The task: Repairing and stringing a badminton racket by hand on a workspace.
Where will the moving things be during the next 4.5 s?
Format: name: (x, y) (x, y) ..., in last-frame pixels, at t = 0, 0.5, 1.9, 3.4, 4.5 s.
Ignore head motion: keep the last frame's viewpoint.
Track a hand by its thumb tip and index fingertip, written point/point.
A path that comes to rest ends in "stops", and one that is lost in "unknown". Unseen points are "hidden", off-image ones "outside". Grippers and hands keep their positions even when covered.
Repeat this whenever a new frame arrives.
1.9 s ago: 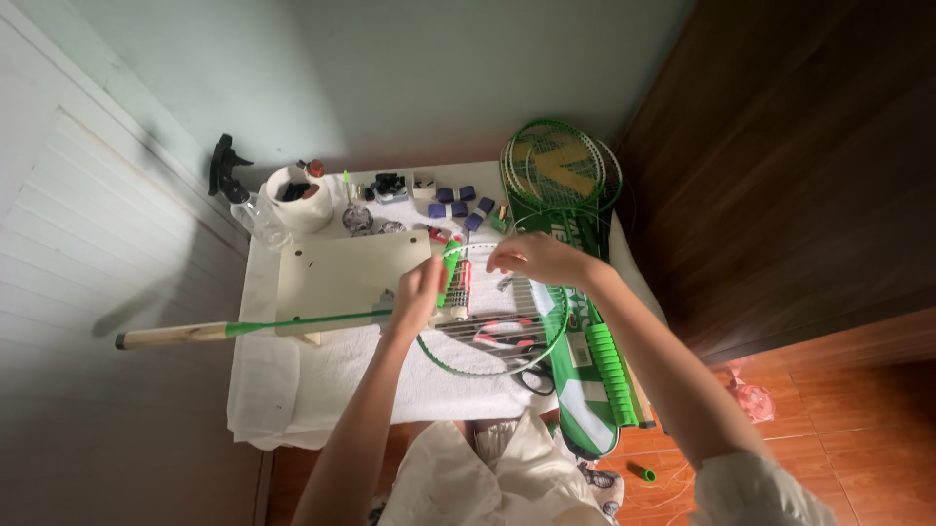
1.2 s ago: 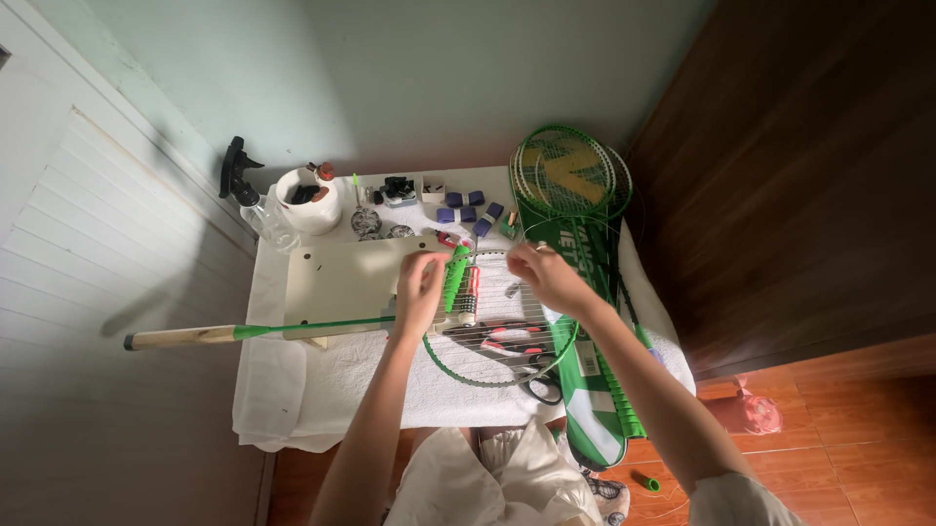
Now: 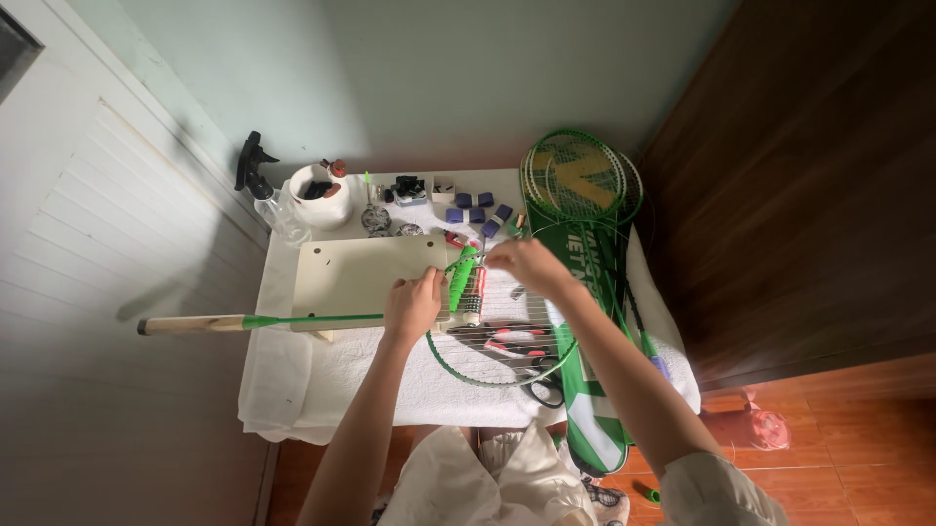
thin white racket string: (505, 254) (485, 253) (506, 252) (552, 218) (541, 203)
right hand: (489, 255)/(486, 255) (475, 267)/(472, 268) (502, 260)/(503, 262) (562, 207)/(554, 217) (536, 208)/(532, 222)

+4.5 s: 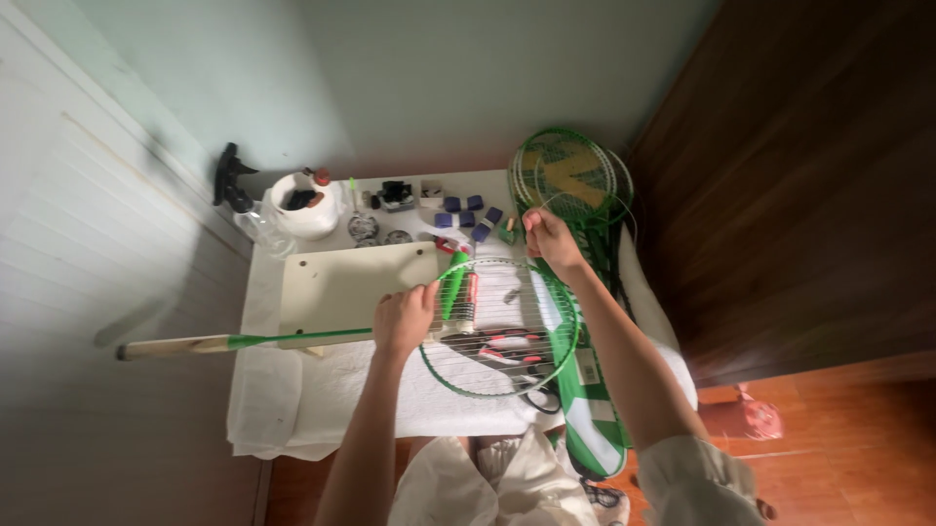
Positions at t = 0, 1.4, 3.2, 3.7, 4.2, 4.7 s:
thin white racket string: (538, 213) (587, 268) stops
left hand: (434, 284)/(426, 304) (347, 331)/(336, 317) (196, 493)/(205, 461) outside outside (494, 416)/(484, 385)
right hand: (532, 215)/(528, 229) (598, 277)/(577, 274) unknown

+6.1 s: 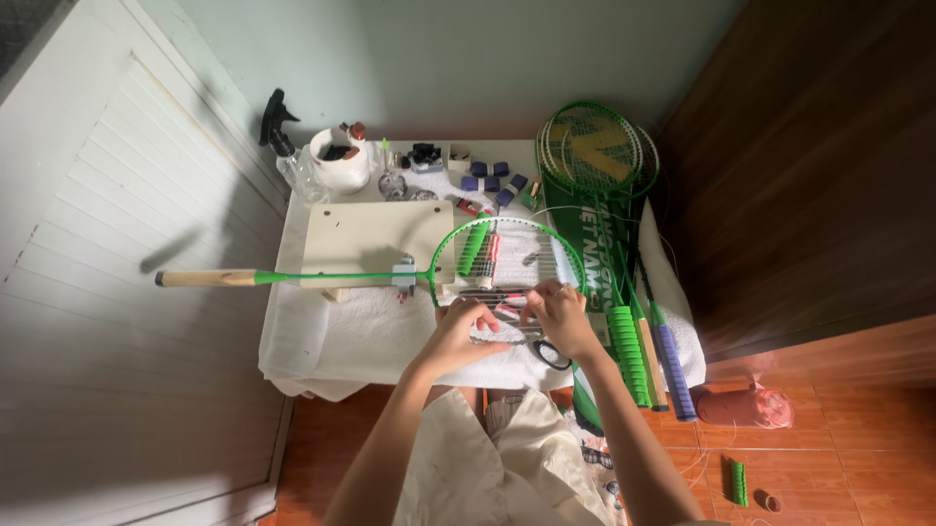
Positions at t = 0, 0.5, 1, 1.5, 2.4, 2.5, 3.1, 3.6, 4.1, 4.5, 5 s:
left hand: (505, 351)/(490, 331) (497, 338)/(491, 333) (471, 289)/(483, 320) (479, 300)/(482, 318) (465, 281)/(478, 309) (469, 284)/(478, 302) (456, 278)/(476, 310) (472, 288)/(480, 297) (462, 270)/(475, 303) (458, 270)/(472, 303) (458, 271)/(477, 294)
right hand: (526, 298)/(524, 319) (519, 306)/(519, 311) (526, 294)/(523, 316) (518, 296)/(518, 308) (518, 292)/(520, 302) (522, 288)/(524, 302) (527, 285)/(522, 295) (524, 287)/(524, 298) (524, 288)/(521, 296) (524, 288)/(525, 290) (533, 273)/(532, 295)

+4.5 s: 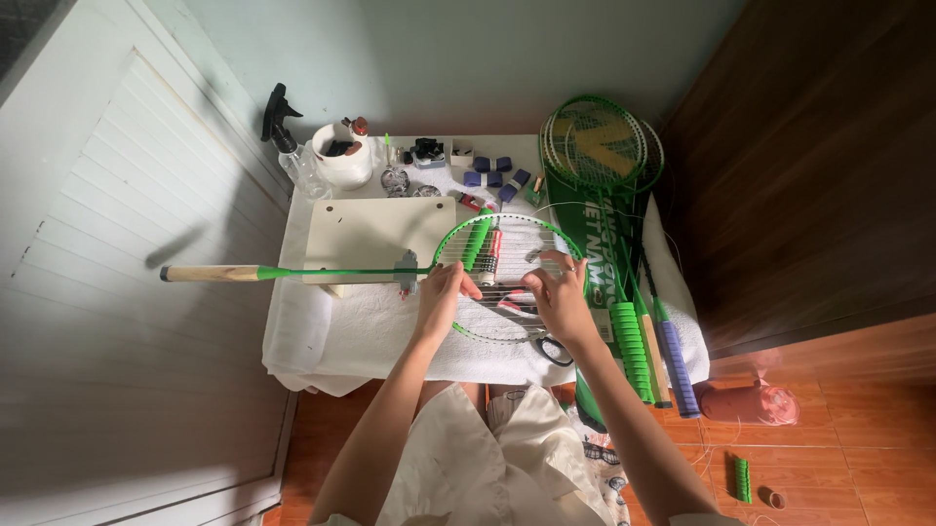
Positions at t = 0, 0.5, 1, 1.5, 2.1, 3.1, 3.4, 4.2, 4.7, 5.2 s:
left hand: (458, 262)/(472, 295) (458, 264)/(478, 287) (456, 257)/(472, 293) (464, 264)/(473, 286) (457, 252)/(467, 286) (463, 252)/(477, 283) (455, 248)/(471, 285) (462, 257)/(475, 277) (456, 242)/(475, 280) (458, 244)/(474, 278)
right hand: (526, 281)/(526, 282) (535, 266)/(534, 288) (533, 265)/(525, 283) (531, 265)/(531, 282) (528, 266)/(522, 282) (531, 265)/(526, 280) (528, 266)/(521, 275) (514, 260)/(521, 268) (535, 256)/(537, 270) (527, 261)/(527, 273)

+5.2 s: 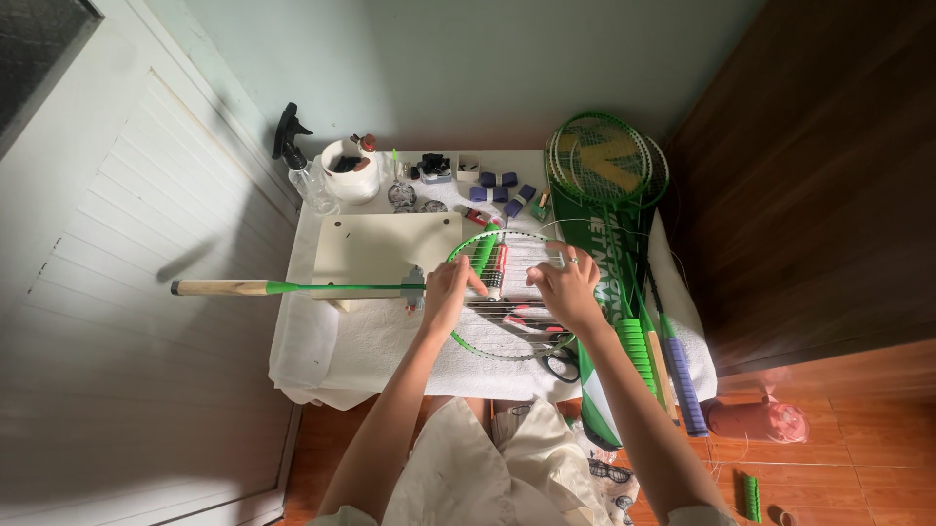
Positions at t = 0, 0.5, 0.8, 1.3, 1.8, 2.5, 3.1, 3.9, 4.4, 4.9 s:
thin white racket string: (600, 222) (600, 222) (600, 222) (600, 222) (600, 222) (600, 222) (600, 222) (600, 222) (577, 229) (575, 229)
left hand: (463, 258)/(479, 291) (475, 265)/(483, 287) (473, 268)/(480, 287) (471, 265)/(479, 292) (484, 270)/(486, 274) (462, 252)/(478, 276) (477, 256)/(481, 270) (467, 244)/(477, 269) (451, 265)/(449, 272) (447, 264)/(452, 272)
right hand: (532, 275)/(532, 286) (536, 268)/(535, 283) (546, 260)/(535, 272) (530, 269)/(526, 276) (531, 258)/(529, 278) (534, 260)/(526, 271) (530, 261)/(534, 272) (516, 266)/(514, 267) (493, 254)/(502, 269) (481, 244)/(490, 282)

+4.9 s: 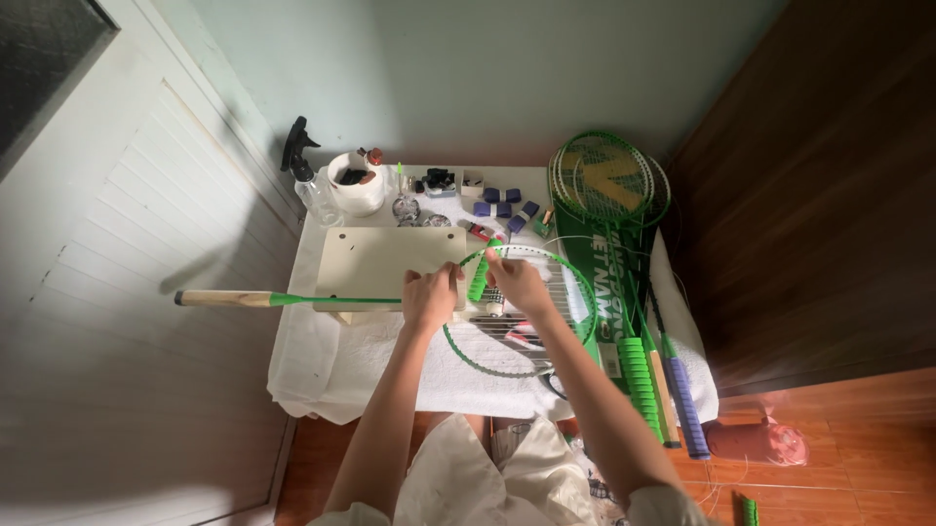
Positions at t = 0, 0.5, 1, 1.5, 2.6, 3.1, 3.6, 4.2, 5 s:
thin white racket string: (582, 238) (577, 234) (549, 248) (553, 248) (550, 242) (566, 242) (554, 240) (538, 238) (536, 239)
left hand: (453, 270)/(457, 278) (456, 270)/(456, 273) (482, 274)/(456, 291) (487, 283)/(454, 273) (473, 268)/(453, 287) (473, 265)/(455, 285) (490, 278)/(455, 285) (504, 269)/(484, 245) (483, 253)/(484, 276)
right hand: (487, 251)/(495, 289) (496, 251)/(500, 282) (518, 269)/(521, 273) (537, 270)/(535, 268) (475, 260)/(489, 282) (555, 266)/(554, 267) (535, 262)/(533, 260) (513, 260)/(510, 254) (516, 264)/(515, 259)

